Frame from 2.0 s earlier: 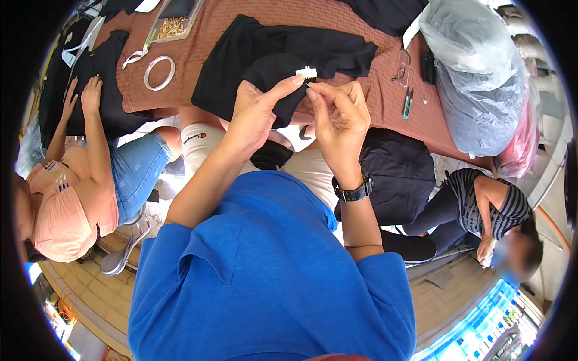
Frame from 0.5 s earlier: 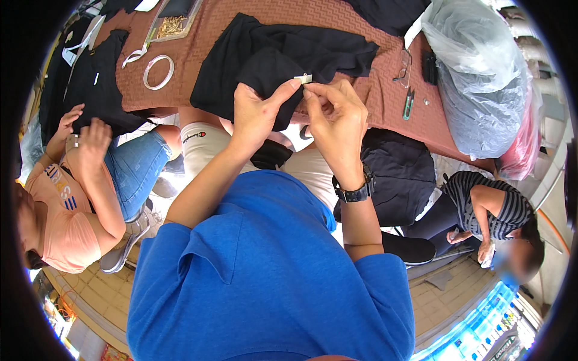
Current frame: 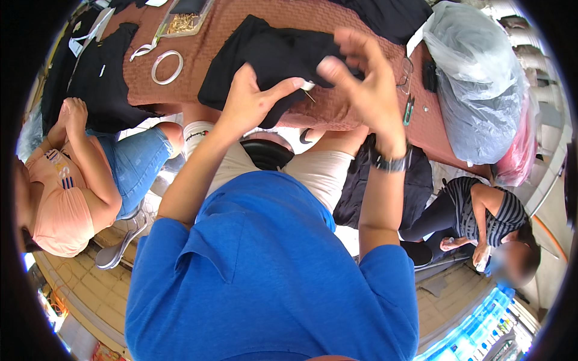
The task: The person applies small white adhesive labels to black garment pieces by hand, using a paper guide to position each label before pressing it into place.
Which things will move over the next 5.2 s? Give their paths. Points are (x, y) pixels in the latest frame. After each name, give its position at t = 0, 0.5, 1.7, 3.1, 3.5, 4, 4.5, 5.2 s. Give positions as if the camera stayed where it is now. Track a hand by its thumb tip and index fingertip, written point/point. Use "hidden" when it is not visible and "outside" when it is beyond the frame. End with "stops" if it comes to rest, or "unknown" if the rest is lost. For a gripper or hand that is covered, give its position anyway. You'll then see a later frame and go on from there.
black garment: (273, 61) (280, 57) (280, 71) (285, 71) stops
sewing needle with black thread: (310, 97) hidden hidden hidden hidden hidden (400, 143) (320, 96)
left hand: (300, 81)/(295, 71) (263, 49)/(258, 37) (285, 95)/(301, 94) (327, 104)/(333, 102) (326, 103)/(326, 100) (314, 98)/(310, 96) (313, 89)/(325, 90) (309, 88)/(315, 95)
right hand: (320, 69)/(336, 38) (347, 48)/(349, 41) (330, 130)/(335, 123) (527, 291)/(520, 287) unknown

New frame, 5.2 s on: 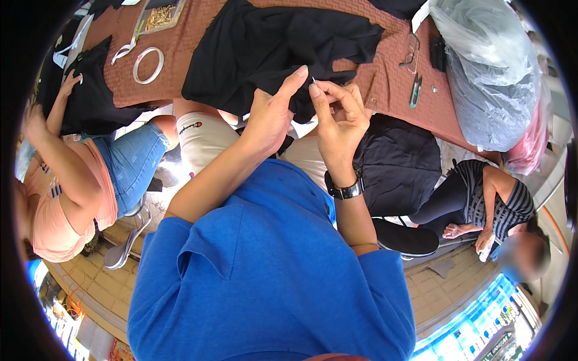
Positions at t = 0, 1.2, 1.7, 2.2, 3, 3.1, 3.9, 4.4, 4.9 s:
left hand: (300, 72)/(308, 79) (302, 67)/(307, 86) (297, 65)/(308, 84) (301, 63)/(304, 91) (303, 69)/(312, 80) (303, 69)/(312, 80) (302, 68)/(304, 93) stops

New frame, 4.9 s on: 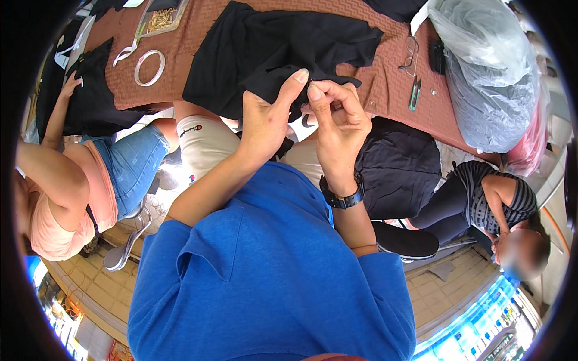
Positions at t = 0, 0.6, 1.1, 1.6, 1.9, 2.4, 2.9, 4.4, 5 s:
sewing needle with black thread: (311, 81) (311, 81) (309, 78) (312, 65) (318, 71) (311, 77) (320, 85) (309, 77) (310, 77)
left hand: (302, 73)/(305, 96) (303, 73)/(305, 96) (301, 74)/(304, 94) (282, 63)/(307, 80) (291, 72)/(309, 95) (298, 76)/(308, 84) (319, 96)/(319, 98) (308, 83)/(310, 87) (309, 88)/(308, 87)
right hand: (309, 93)/(311, 85) (308, 92)/(310, 84) (308, 88)/(308, 86) (314, 98)/(325, 89) (313, 88)/(321, 83) (326, 93)/(326, 94) (331, 75)/(335, 75) (309, 99)/(318, 94) (316, 73)/(320, 74)

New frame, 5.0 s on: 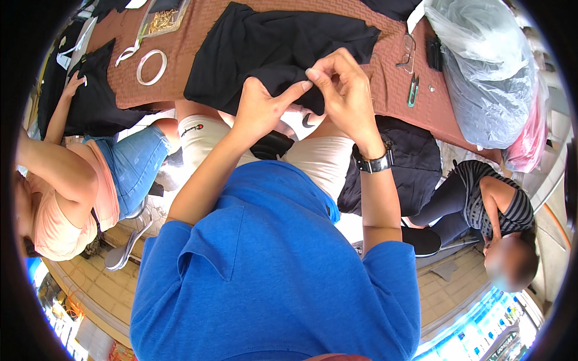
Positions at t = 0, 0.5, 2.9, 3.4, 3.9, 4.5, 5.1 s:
sewing needle with black thread: (308, 74) (310, 73) hidden hidden hidden (342, 30) (342, 30)
left hand: (308, 84)/(306, 83) (297, 74)/(303, 77) (291, 117)/(285, 113) (286, 112)/(279, 109) (287, 101)/(279, 109) (286, 100)/(283, 99) (290, 99)/(287, 97)

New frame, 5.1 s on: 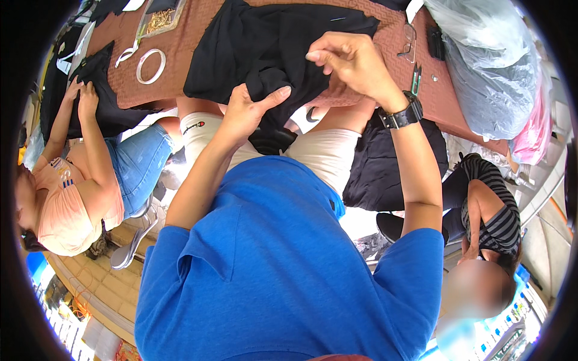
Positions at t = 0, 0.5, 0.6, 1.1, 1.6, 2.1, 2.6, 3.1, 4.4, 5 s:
green thread snips: (416, 79) (416, 79) (416, 79) (416, 79) (417, 76) (389, 69) (255, 89) (256, 86) (260, 92) (262, 87)
left hand: (290, 90)/(287, 88) (275, 91)/(274, 87) (274, 92)/(272, 89) (275, 51)/(275, 54) (257, 50)/(253, 45) (256, 41)/(253, 45) (246, 51)/(250, 55) (250, 53)/(253, 58) (253, 53)/(258, 59) (255, 55)/(259, 61)
right hand: (311, 56)/(311, 54) (336, 53)/(336, 54) (339, 38)/(341, 40) outside (410, 77)/(424, 75) (394, 62)/(390, 66) (263, 67)/(245, 85) (263, 66)/(248, 81) (267, 70)/(251, 85) (269, 64)/(256, 79)

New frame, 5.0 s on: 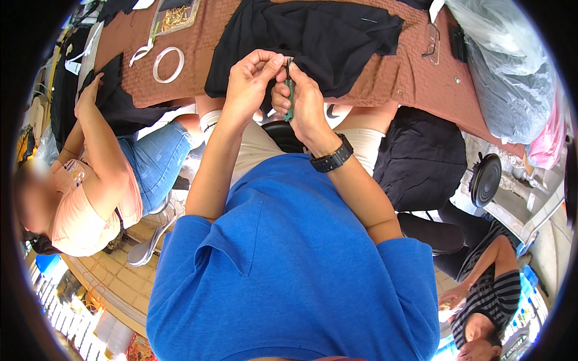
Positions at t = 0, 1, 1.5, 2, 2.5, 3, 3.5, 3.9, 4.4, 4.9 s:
sewing needle with black thread: (369, 20) (369, 20) (370, 44) (358, 58) (344, 75) (328, 95) (335, 84) (334, 85) (325, 95) (325, 99)
green thread snips: (290, 90) (443, 81) stops
left hand: (281, 55)/(284, 61) (291, 53)/(292, 55) (100, 146)/(113, 136) (55, 259)/(78, 279) (114, 167)/(121, 136) (321, 116)/(342, 81) (322, 101)/(324, 91) (319, 94)/(317, 90) (321, 93)/(320, 90) (324, 97)/(322, 94)
right hand: (295, 64)/(283, 81) (344, 58)/(351, 34) (402, 68)/(392, 70) (427, 92)/(421, 93) (420, 98)/(421, 95) (333, 113)/(330, 95) (338, 100)/(335, 91) (337, 99)/(337, 92) (331, 105)/(334, 102) (332, 108)/(334, 106)

